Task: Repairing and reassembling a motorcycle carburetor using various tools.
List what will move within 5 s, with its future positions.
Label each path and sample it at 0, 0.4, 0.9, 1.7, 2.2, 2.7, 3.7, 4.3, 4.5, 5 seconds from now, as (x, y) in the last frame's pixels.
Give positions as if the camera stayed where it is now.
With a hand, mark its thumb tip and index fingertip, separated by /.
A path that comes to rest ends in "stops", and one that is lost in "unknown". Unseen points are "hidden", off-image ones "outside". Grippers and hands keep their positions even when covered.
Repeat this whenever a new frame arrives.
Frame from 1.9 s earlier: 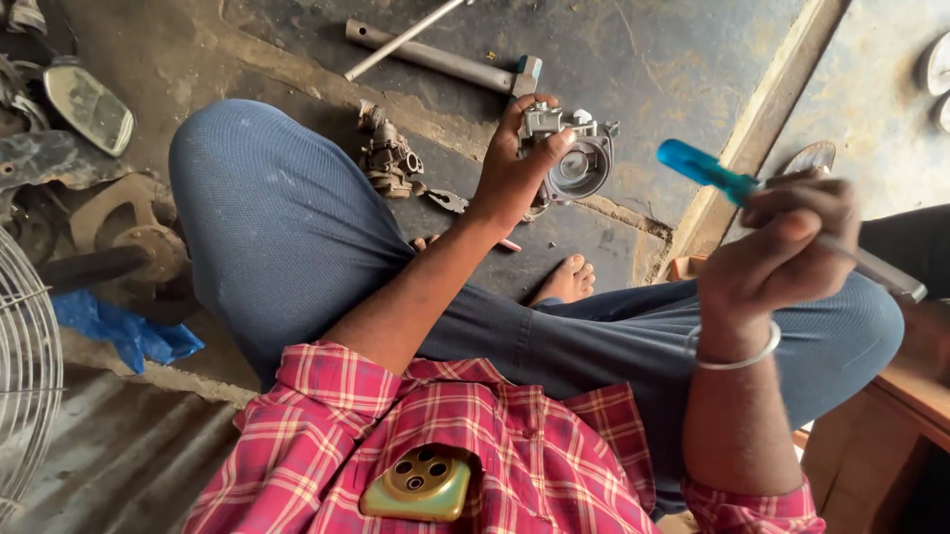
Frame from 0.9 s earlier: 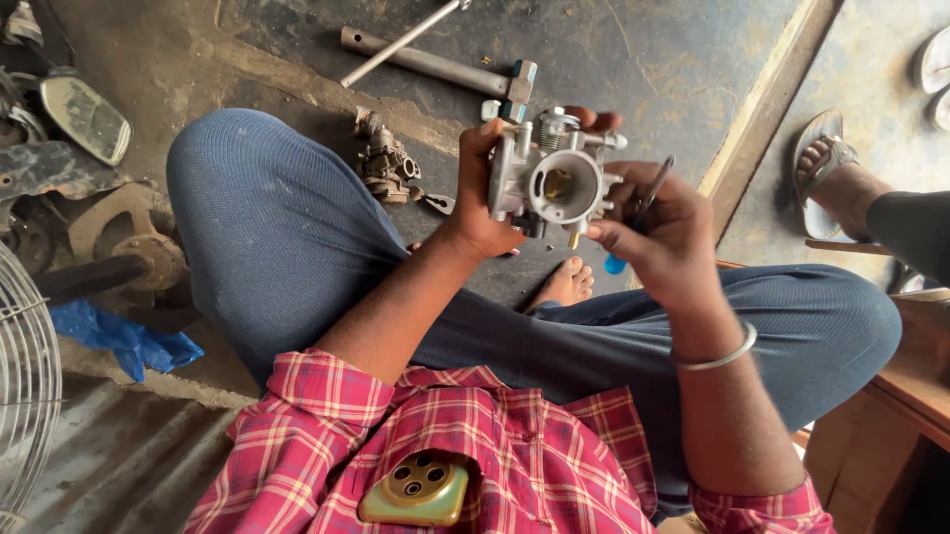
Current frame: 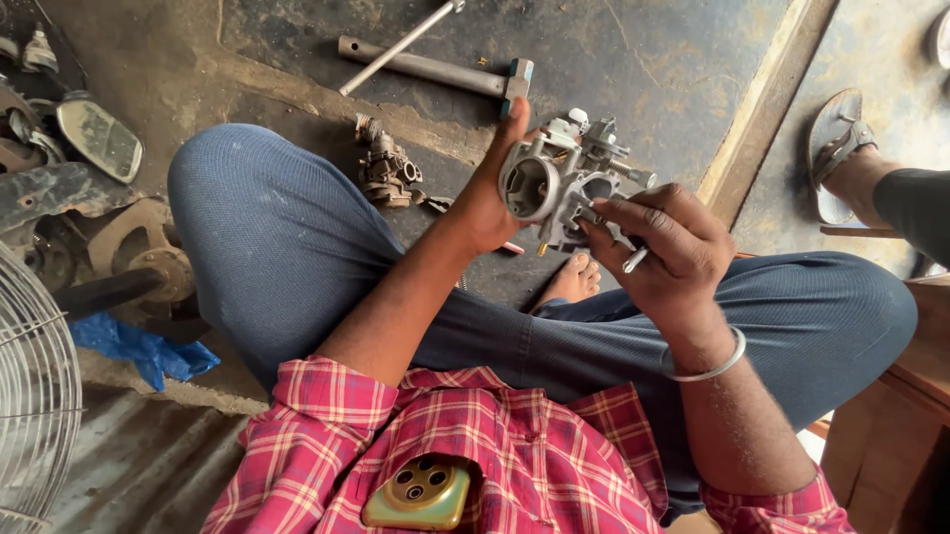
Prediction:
silver carburetor body: (572, 178) (579, 180) (487, 92) (560, 200) (560, 201) (565, 184) (458, 86) (470, 72) (465, 69) (496, 91)
blue-handled screwdriver: (638, 255) (658, 232) (757, 177) (656, 210) (656, 213) (682, 198) hidden (605, 188) (608, 195) (601, 140)
left hand: (510, 113)/(563, 136) (544, 149)/(570, 111) (392, 69)/(487, 46) (514, 177)/(562, 142) (516, 179)/(564, 147) (524, 171)/(555, 142) (380, 85)/(433, 62) (419, 80)/(431, 50) (414, 74)/(438, 48) (429, 98)/(474, 81)
right hand: (589, 222)/(603, 202) (598, 211)/(620, 185) (701, 151)/(712, 155) (608, 230)/(613, 190) (604, 233)/(608, 190) (629, 210)/(638, 161) (574, 156)/(580, 152) (565, 145)/(574, 150) (565, 148)/(574, 149) (582, 95)/(585, 99)

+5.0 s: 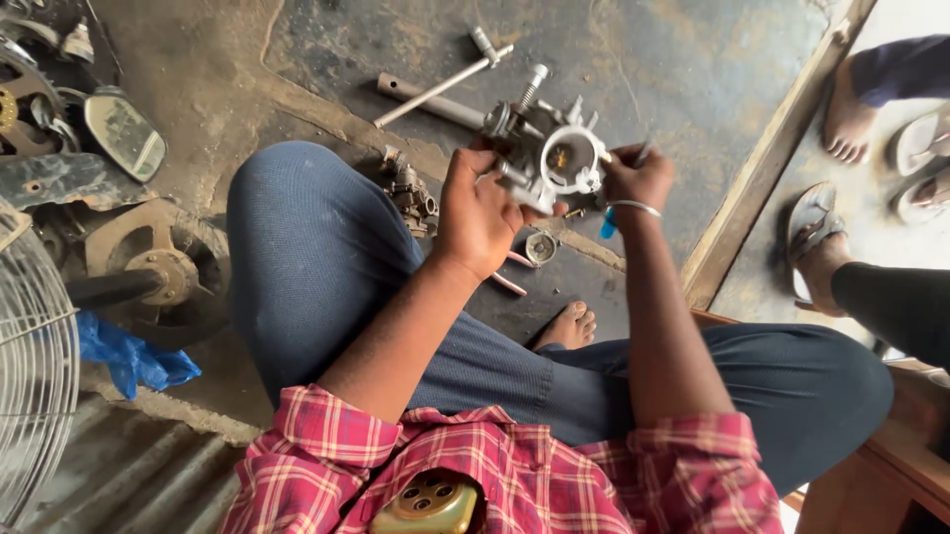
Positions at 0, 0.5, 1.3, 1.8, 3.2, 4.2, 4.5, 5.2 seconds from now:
silver carburetor body: (546, 148) (577, 195) (558, 223) (554, 213) (564, 223) (570, 226) (580, 224) (585, 221)
blue-handled screwdriver: (620, 197) (709, 253) (689, 277) (642, 271) (619, 240) (640, 260) (651, 265) (766, 286)
small brass jet: hidden (675, 200) (624, 242) (589, 243) hidden hidden hidden (687, 231)
left hand: (484, 147)/(525, 137) (521, 158)/(569, 157) (547, 183)/(538, 228) (562, 193)/(527, 193) (582, 215)/(543, 207) (533, 228)/(545, 193) (558, 216)/(564, 187) (544, 203)/(563, 182)
right hand: (607, 154)/(609, 158) (680, 213)/(690, 198) (641, 250)/(650, 244) (591, 252)/(596, 241) (588, 231)/(589, 220) (604, 240)/(611, 224) (607, 244)/(616, 233) (708, 230)/(718, 231)

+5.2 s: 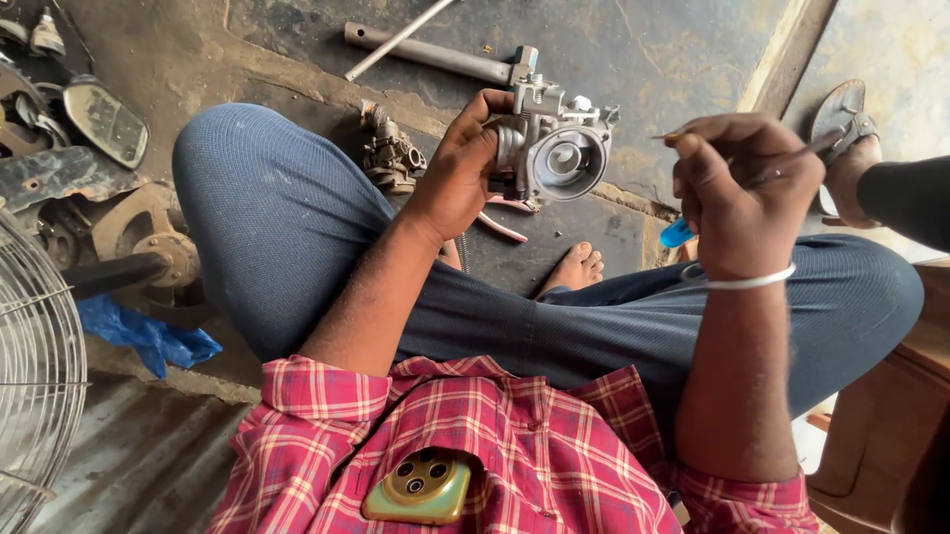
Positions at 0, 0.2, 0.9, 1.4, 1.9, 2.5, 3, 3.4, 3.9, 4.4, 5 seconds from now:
silver carburetor body: (552, 145) (549, 149) (553, 154) (552, 156) (548, 151) (556, 156) (560, 163) (552, 162) (520, 151) (495, 144) (494, 136)
blue-handled screwdriver: (750, 185) (674, 176) (620, 192) (620, 192) (609, 197) (619, 189) (622, 185) (661, 171) (714, 143) (654, 244) (544, 201)
left hand: (504, 131)/(523, 104) (494, 125)/(521, 111) (498, 135)/(527, 114) (497, 135)/(523, 115) (494, 132)/(522, 116) (503, 137)/(529, 122) (506, 145)/(531, 128) (502, 140)/(526, 123) (469, 103)/(497, 116) (447, 99)/(463, 109) (439, 110)/(463, 80)
right hand: (681, 132)/(692, 131) (617, 156)/(622, 156) (581, 171)/(590, 176) (577, 173)/(586, 172) (577, 172)/(575, 172) (573, 172)/(584, 169) (572, 167)/(604, 183) (637, 154)/(652, 124) (735, 132)/(722, 82) (635, 242)/(636, 207) (553, 234)/(554, 207)

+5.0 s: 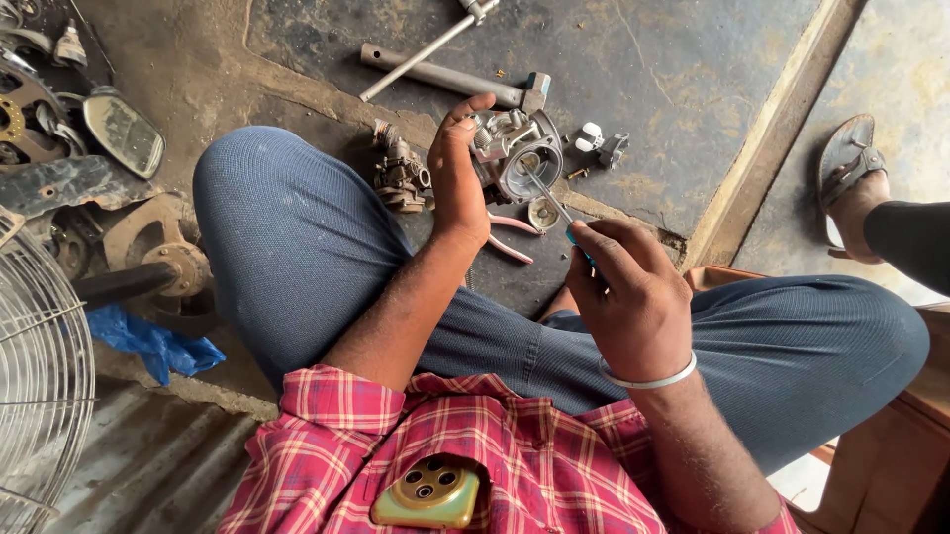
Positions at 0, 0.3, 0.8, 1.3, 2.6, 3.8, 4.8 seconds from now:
silver carburetor body: (517, 154) (520, 156) (522, 157) (522, 158) (543, 170) (588, 137) (599, 165)
blue-handled screwdriver: (566, 220) (566, 221) (567, 220) (559, 217) (647, 217) (545, 244) (545, 244)
left hand: (465, 127)/(490, 99) (470, 127)/(496, 102) (474, 128)/(499, 103) (473, 127)/(501, 105) (494, 118)/(526, 118) (603, 194)/(603, 178) (605, 223)/(580, 124)
right hand: (573, 252)/(575, 225) (574, 253)/(575, 225) (576, 253)/(575, 224) (572, 253)/(571, 226) (643, 182)/(641, 207) (602, 113)/(570, 105) (645, 123)/(601, 107)

